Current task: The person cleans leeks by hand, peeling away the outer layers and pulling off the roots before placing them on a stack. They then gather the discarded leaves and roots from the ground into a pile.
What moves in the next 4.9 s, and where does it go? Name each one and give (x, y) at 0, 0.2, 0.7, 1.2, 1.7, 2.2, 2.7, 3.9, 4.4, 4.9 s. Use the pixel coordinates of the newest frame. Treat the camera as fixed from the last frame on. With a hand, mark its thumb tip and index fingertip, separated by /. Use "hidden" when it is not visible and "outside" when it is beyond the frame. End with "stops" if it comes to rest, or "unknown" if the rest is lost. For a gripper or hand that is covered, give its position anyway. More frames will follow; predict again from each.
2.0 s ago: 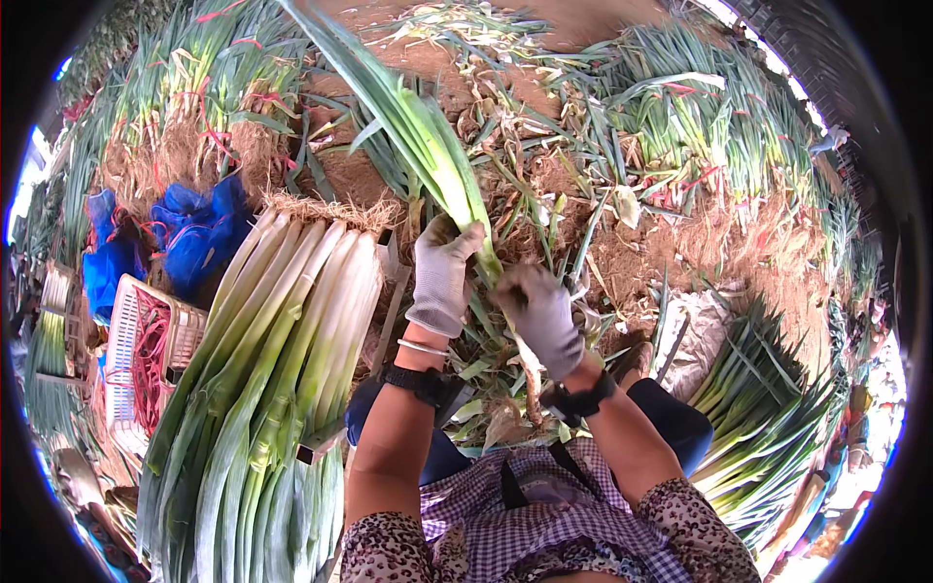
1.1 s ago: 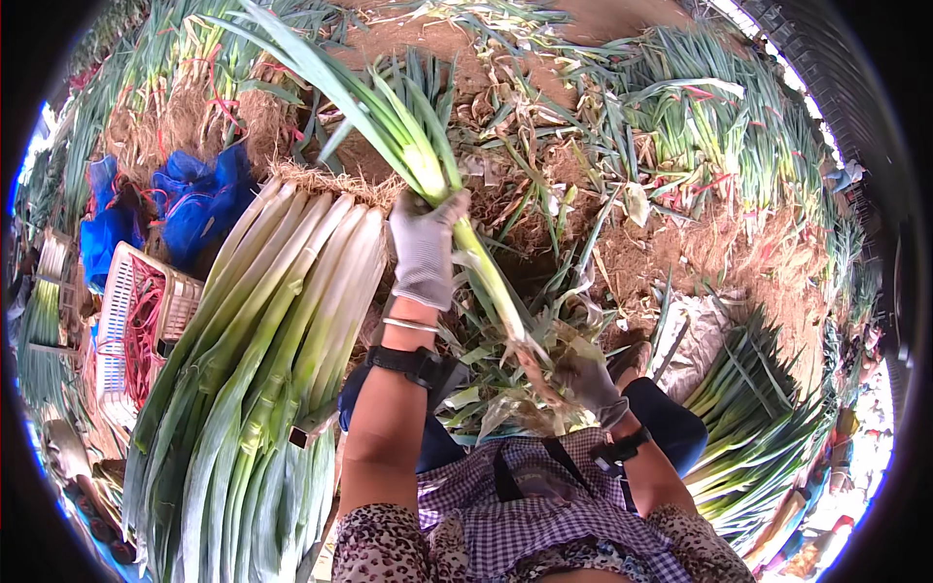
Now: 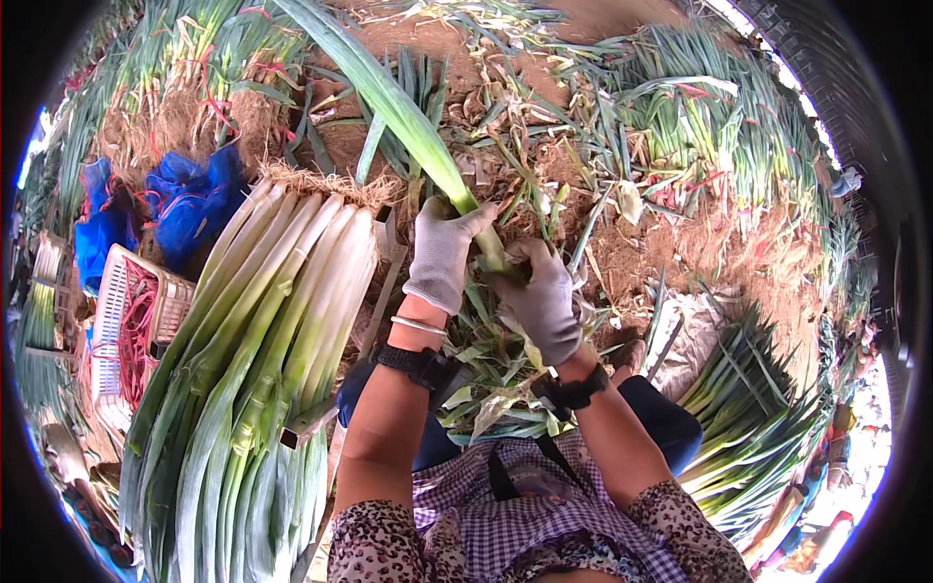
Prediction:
long leek with white stalk: (455, 189) (452, 189) (449, 192) (420, 183) (432, 151) (459, 173) (458, 195) (447, 188) (458, 199) (462, 194)
left hand: (489, 210)/(479, 199) (492, 208)/(469, 197) (488, 204)/(464, 192) (452, 189)/(429, 179) (500, 199)/(495, 205) (507, 224)/(500, 231) (505, 235)/(500, 248) (488, 199)/(483, 208) (498, 208)/(494, 218) (492, 192)/(499, 206)
right hand: (496, 274)/(517, 258) (496, 274)/(513, 264) (500, 288)/(507, 266) (548, 349)/(545, 333) (502, 318)/(513, 295) (543, 322)/(555, 319) (503, 334)/(522, 311) (581, 371)/(603, 342) (571, 403)/(588, 409) (576, 357)/(594, 329)

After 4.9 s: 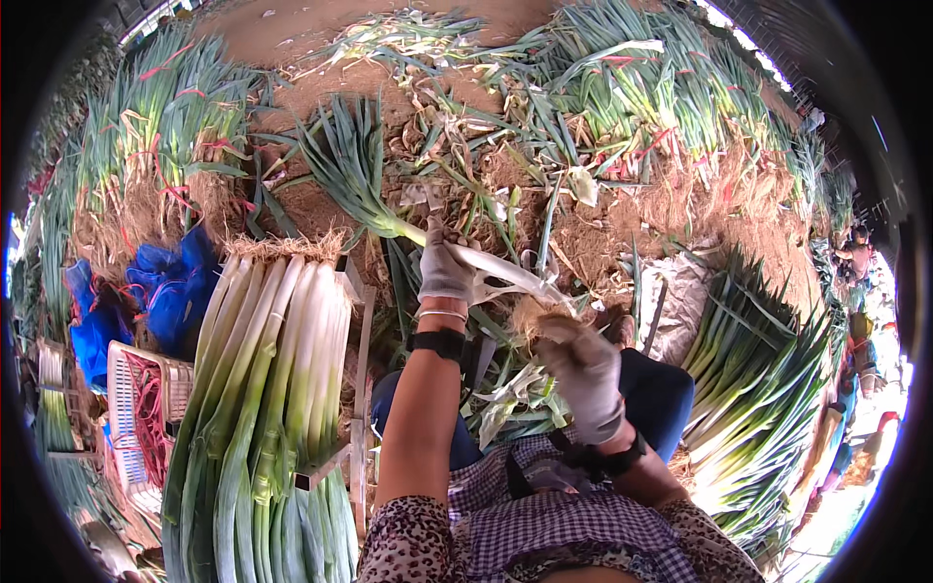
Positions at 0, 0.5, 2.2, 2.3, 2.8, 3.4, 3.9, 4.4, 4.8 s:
long leek with white stalk: (404, 229) (401, 224) (409, 227) (436, 231) (403, 263) (542, 298) (661, 263) hidden (197, 456)
left hand: (431, 219)/(440, 230) (427, 217)/(434, 234) (449, 227)/(452, 242) (476, 238)/(478, 257) (450, 277)/(447, 285) (645, 343)/(650, 352) (677, 272)/(677, 263) unknown
right hand: (538, 351)/(546, 321) (552, 353)/(556, 338) (553, 385)/(568, 339) (516, 341)/(528, 294) (572, 445)/(569, 411) (569, 309)/(561, 291) (876, 302)/(854, 195) (490, 254)/(468, 244) (408, 334)/(399, 331)

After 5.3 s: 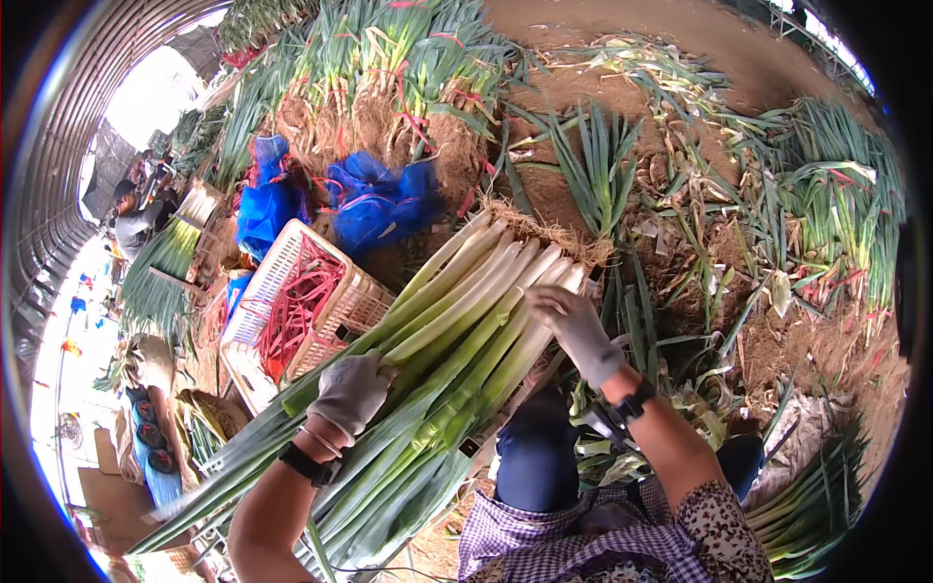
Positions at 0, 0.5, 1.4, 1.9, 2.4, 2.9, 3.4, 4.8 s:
long leek with white stalk: (386, 359) (414, 372) (380, 355) (404, 343) stops
thick leek with fanned green leaves: (605, 230) (605, 230) (605, 230) (605, 230) (605, 230) (605, 230) (666, 334) (691, 290)
left hand: (395, 371)/(381, 372) (413, 386)/(395, 384) (353, 397)/(325, 359) (335, 393)/(320, 365) (671, 370)/(671, 346) (671, 370)/(666, 350) (684, 367)/(684, 357) (701, 307)/(681, 259)
right hand: (533, 307)/(529, 292) (457, 295)/(451, 264) (445, 288)/(445, 286) (529, 292)/(510, 284) (636, 340)/(630, 337) (583, 303)/(604, 282) (673, 398)/(669, 391) (675, 387)/(685, 362)

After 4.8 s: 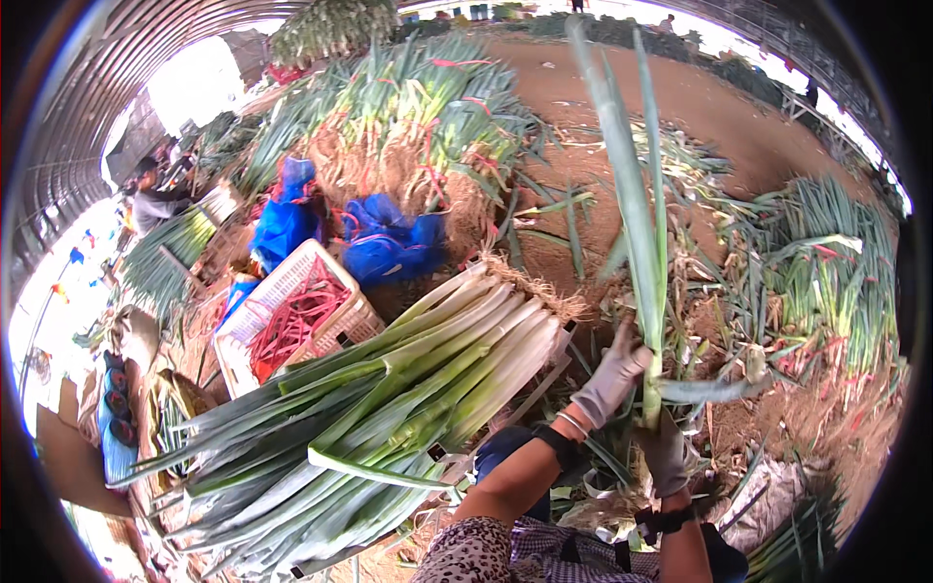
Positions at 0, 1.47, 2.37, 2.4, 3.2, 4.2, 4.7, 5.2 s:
thick leek with fanned green leaves: (652, 343) (606, 339) (584, 336) (591, 336) (590, 327) (621, 344) (607, 339) (604, 341)
left hand: (655, 352)/(645, 316) (615, 331)/(619, 327) (611, 356)/(610, 342) (606, 356)/(604, 341) (610, 343)/(609, 331) (625, 352)/(629, 337) (609, 337)/(612, 328) (609, 337)/(612, 330)
right hand: (633, 431)/(645, 410) (649, 428)/(656, 398) (613, 386)/(626, 366) (610, 390)/(626, 364) (609, 388)/(617, 362) (631, 389)/(644, 380) (618, 399)/(625, 383) (597, 395)/(608, 381)

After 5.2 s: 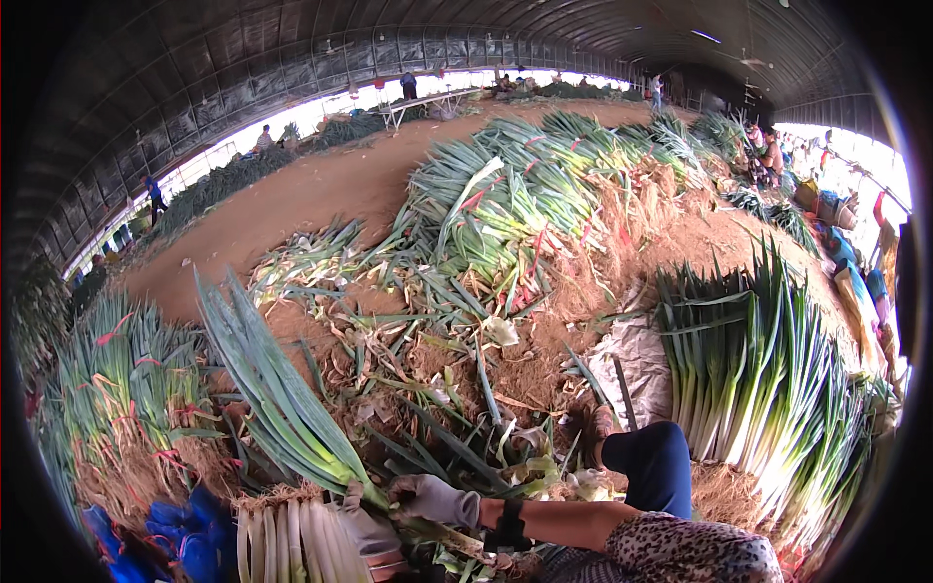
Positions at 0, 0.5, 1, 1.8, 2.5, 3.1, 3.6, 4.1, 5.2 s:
thick leek with fanned green leaves: (354, 482) (353, 481) (330, 482) (341, 495) (333, 497) (347, 477) (359, 484) stops
left hand: (349, 481)/(348, 472) (348, 476)/(352, 470) (323, 475)/(325, 469) (331, 488)/(330, 482) (308, 496)/(319, 472) (339, 482)/(325, 463) (356, 481)/(350, 468) (367, 476)/(353, 469) (373, 473)/(353, 465)
right hand: (397, 516)/(392, 499) (424, 513)/(424, 504) (481, 537)/(461, 515) (455, 529)/(449, 522) (417, 509)/(418, 505) (418, 510)/(422, 486) (431, 510)/(427, 490) (444, 508)/(439, 490) (396, 490)/(412, 473)

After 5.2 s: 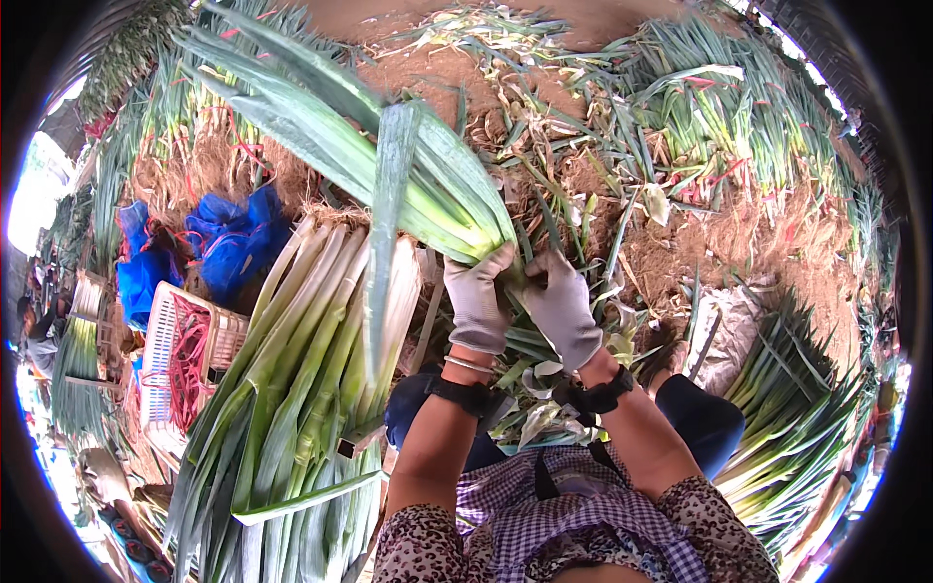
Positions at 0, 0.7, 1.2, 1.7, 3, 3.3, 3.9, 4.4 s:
thick leek with fanned green leaves: (484, 248) (483, 254) (478, 256) (478, 270) (487, 254) (486, 272) (491, 260) (480, 275)
left hand: (507, 247)/(488, 226) (505, 252)/(493, 239) (490, 255)/(491, 251) (496, 262)/(495, 251) (469, 248)/(481, 221) (462, 266)/(461, 245) (462, 256)/(477, 237) (441, 248)/(462, 235)
right hand: (512, 280)/(535, 273) (502, 287)/(526, 269) (512, 297)/(520, 270) (527, 251)/(529, 256) (531, 230)/(523, 199) (517, 232)/(521, 210) (526, 298)/(524, 285) (530, 319)/(514, 312)

